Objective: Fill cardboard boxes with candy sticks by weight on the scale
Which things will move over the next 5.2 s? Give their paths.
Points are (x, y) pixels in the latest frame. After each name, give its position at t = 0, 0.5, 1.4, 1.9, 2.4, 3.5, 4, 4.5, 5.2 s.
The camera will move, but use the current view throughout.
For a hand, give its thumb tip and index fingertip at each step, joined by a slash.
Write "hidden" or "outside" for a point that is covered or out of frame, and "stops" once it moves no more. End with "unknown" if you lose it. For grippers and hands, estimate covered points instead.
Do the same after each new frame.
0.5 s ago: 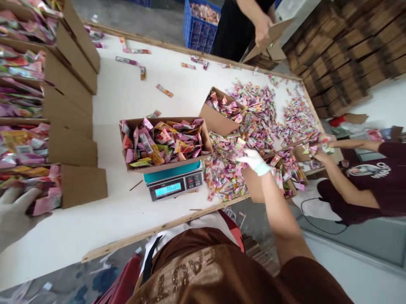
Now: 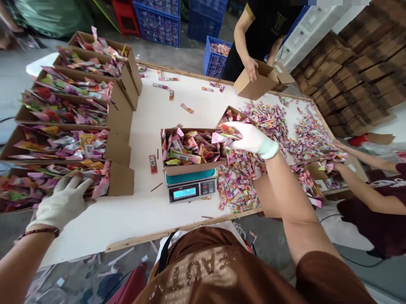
cardboard box of candy sticks: (193, 148) (193, 148) (193, 148) (195, 146) (188, 171) (69, 216) (66, 211) (61, 205) (61, 205)
cardboard box of candy sticks: (293, 189) (293, 189) (293, 189) (289, 192) (287, 195) (192, 159) stops
handful of candy sticks: (225, 134) (261, 155) (242, 147) hidden hidden hidden hidden hidden hidden
right hand: (225, 147)/(220, 128) (255, 165)/(257, 160) (241, 156)/(239, 150) (269, 184)/(279, 175) (281, 189)/(283, 188) (227, 166)/(226, 155) (194, 151)/(195, 136) (191, 161)/(196, 144) unknown

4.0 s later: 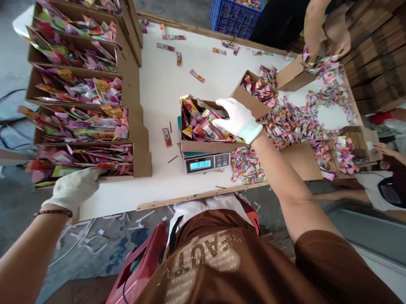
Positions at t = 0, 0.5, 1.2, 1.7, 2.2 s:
cardboard box of candy sticks: (96, 173) (93, 165) stops
right hand: (214, 118)/(214, 101) (210, 128)/(215, 110) unknown

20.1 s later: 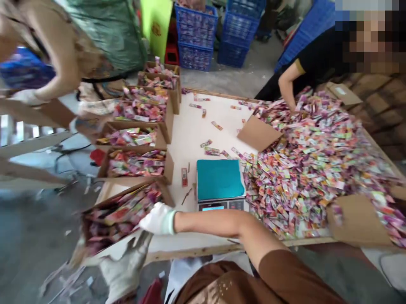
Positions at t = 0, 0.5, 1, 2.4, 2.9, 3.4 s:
cardboard box of candy sticks: (124, 216) hidden hidden (124, 190) stops
cardboard box of candy sticks: (260, 132) (255, 124) (258, 130) (235, 176) stops
small bunch of candy sticks: hidden hidden hidden hidden (250, 164) (314, 187)
right hand: (147, 226)/(146, 228) (249, 131)/(252, 125) (266, 141)/(268, 141) unknown

